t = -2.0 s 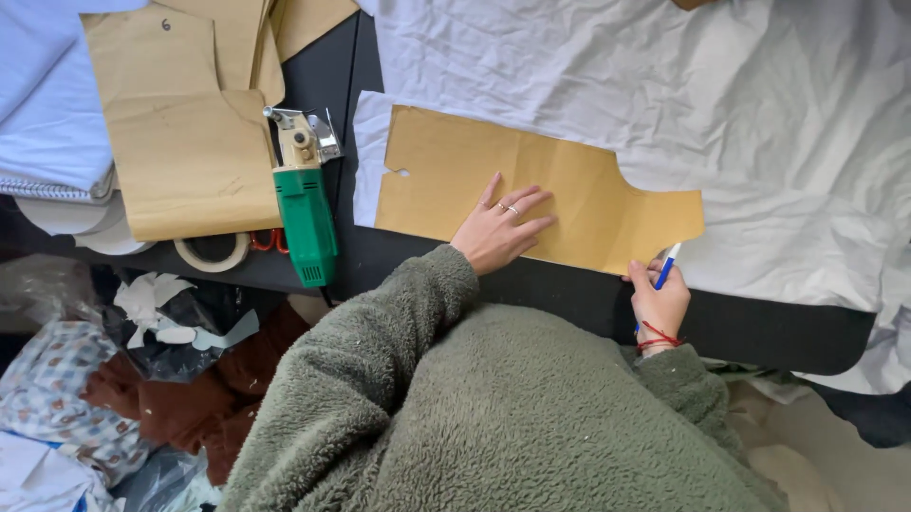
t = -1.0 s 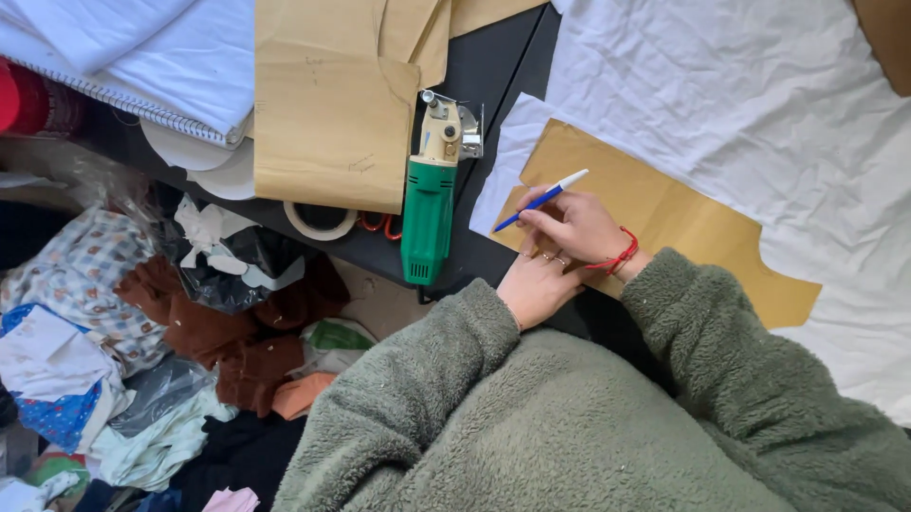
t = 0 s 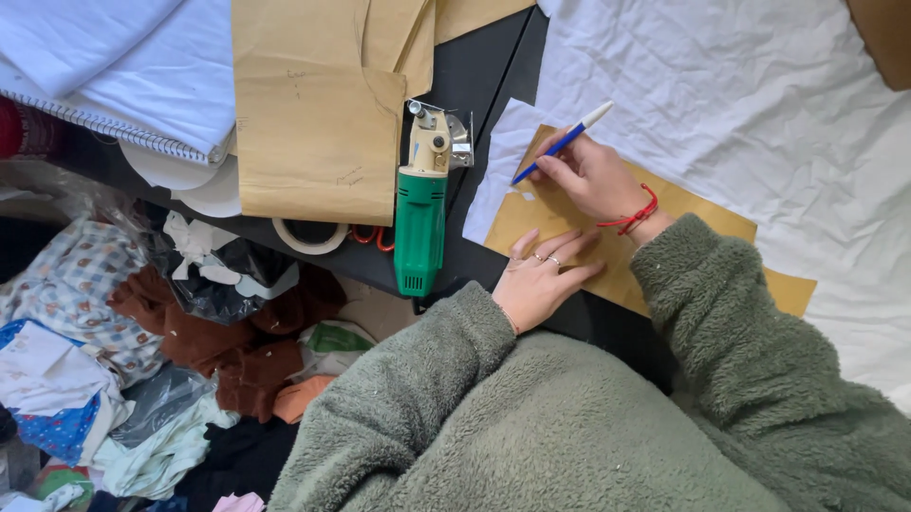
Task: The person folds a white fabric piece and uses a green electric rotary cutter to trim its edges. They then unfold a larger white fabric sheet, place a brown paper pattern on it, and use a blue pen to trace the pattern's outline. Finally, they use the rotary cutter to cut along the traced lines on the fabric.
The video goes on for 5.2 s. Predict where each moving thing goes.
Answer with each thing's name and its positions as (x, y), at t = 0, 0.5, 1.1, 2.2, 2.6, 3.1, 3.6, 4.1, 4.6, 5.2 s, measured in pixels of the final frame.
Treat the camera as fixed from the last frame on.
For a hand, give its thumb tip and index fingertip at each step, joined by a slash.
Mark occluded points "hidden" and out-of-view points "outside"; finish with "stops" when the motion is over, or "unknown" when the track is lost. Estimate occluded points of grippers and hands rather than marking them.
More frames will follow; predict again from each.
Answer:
blue and white pen: (564, 142) (664, 136) (848, 212) outside outside outside outside outside outside outside
brown paper pattern marked 6: (316, 114) (316, 114) (316, 114) (316, 114) (316, 114) (316, 114) (316, 114) (316, 114) (383, 91) (728, 281)
left hand: (573, 284)/(597, 265) (575, 243)/(581, 212) (597, 249)/(585, 174) (724, 273)/(756, 230) (770, 287)/(800, 275) (768, 284)/(805, 275) (777, 280)/(815, 270) (581, 197)/(578, 194) (328, 139)/(307, 137) (677, 329)/(700, 337)
right hand: (546, 160)/(544, 155) (591, 150)/(592, 141) (723, 207)/(721, 203) (865, 273)/(863, 268) (862, 295)/(869, 286) (855, 334)/(870, 326) (792, 347)/(810, 339) (842, 361)/(847, 358) (811, 346)/(815, 348) (846, 358)/(814, 346)

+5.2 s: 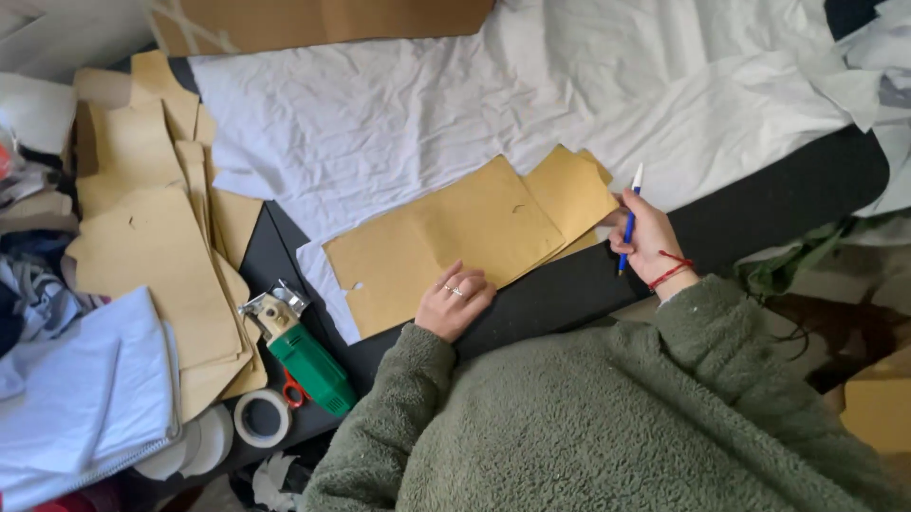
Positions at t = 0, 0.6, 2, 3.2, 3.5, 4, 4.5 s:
blue and white pen: (631, 220) (627, 214) (684, 219) (630, 166) stops
brown paper pattern with a notch: (438, 253) (438, 253) (437, 240) outside (903, 389) stops
brown paper pattern marked 6: (491, 228) (502, 224) (504, 227) outside outside stops
left hand: (476, 296)/(489, 287) (560, 265)/(569, 230) (546, 205)/(528, 166) (709, 347)/(730, 328) (696, 376)/(710, 355) (648, 358)/(648, 342) (470, 375)/(455, 387)
right hand: (623, 191)/(607, 200) (604, 211)/(610, 209) (685, 219)/(691, 192) outside (790, 463)/(777, 457) (678, 288)/(667, 280) (422, 303)/(418, 288)

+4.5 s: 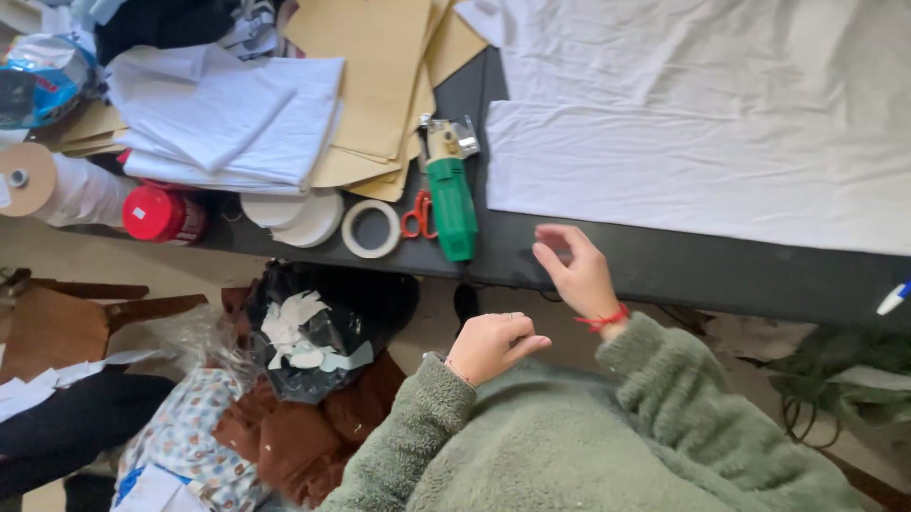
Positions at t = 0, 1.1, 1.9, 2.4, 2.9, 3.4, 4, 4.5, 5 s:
green electric rotary cutter: (450, 186) (475, 262) (438, 215) (445, 188) (454, 155) (463, 126) (458, 173) (553, 263) (733, 347)
narrow white fabric strip: hidden hidden hidden (481, 166) (483, 161) (478, 157) (324, 273) hidden hidden
left hand: (544, 342)/(519, 341) (475, 216)/(471, 205) (466, 211)/(467, 208) (464, 212)/(465, 211) (461, 212)/(462, 212) (455, 211)/(456, 212) (267, 279)/(262, 279) (337, 291)/(339, 291) (632, 282)/(644, 266)
right hand: (537, 246)/(540, 229) (496, 314)/(518, 297) (477, 255)/(498, 260) (486, 226)/(502, 232) (494, 187)/(506, 199) (500, 153)/(510, 166) (508, 212)/(511, 205) (601, 294)/(604, 286) (716, 371)/(727, 362)

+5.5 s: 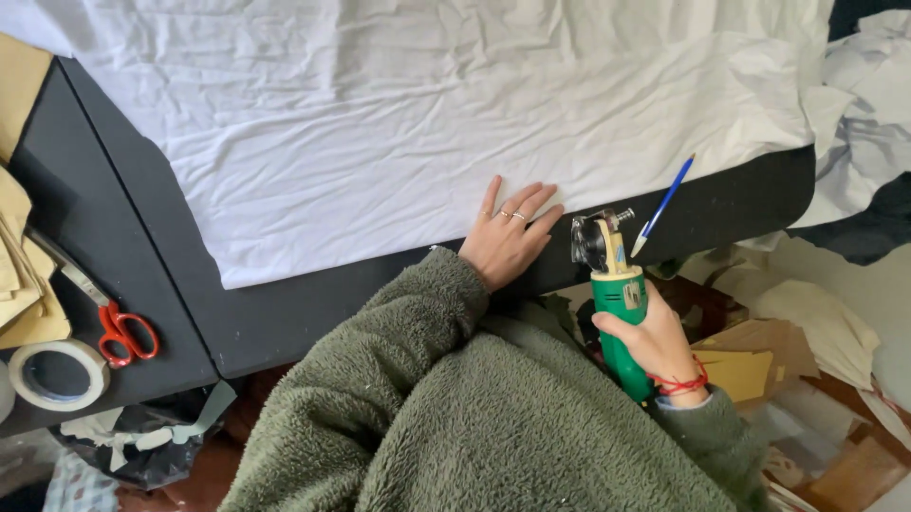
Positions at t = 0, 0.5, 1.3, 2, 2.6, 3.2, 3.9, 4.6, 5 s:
green electric rotary cutter: (619, 302) (615, 269) (607, 221) (638, 202) (625, 153) (667, 70) (643, 68) (607, 87) (588, 100)
left hand: (544, 236)/(559, 203) (545, 231)/(560, 207) (543, 226)/(553, 207) (534, 233)/(553, 208) (524, 234)/(549, 211) (525, 228)/(541, 201) (508, 180)/(524, 154) (495, 143)/(495, 100) (491, 144)/(491, 98)
right hand: (597, 311)/(613, 278) (594, 284)/(607, 257) (581, 229)/(595, 218) (618, 213)/(628, 191) (602, 168)/(615, 143) (695, 108)/(679, 57) (672, 105)/(654, 57) (627, 131)/(615, 76) (585, 136)/(584, 85)

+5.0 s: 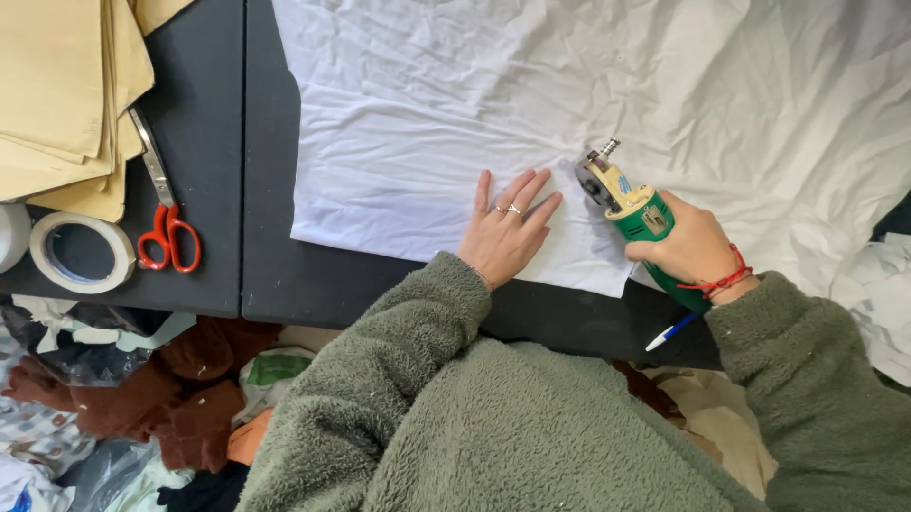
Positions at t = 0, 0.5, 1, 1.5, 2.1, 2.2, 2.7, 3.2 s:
green electric rotary cutter: (639, 220) (634, 200) (638, 170) (595, 175) (541, 157) (532, 160) (486, 143) (471, 138)
left hand: (542, 230)/(557, 195) (539, 239)/(555, 199) (371, 259)/(365, 226) (365, 267)/(360, 229) (364, 270)/(357, 233) (365, 277)/(359, 241) (365, 273)/(360, 240) (326, 249)/(326, 224)
right hand: (628, 251)/(638, 206) (622, 221)/(635, 185) (648, 212)/(645, 158) (605, 212)/(603, 158) (550, 201)/(549, 150) (544, 198)/(541, 148) (501, 183)/(489, 127) (488, 181)/(487, 130)

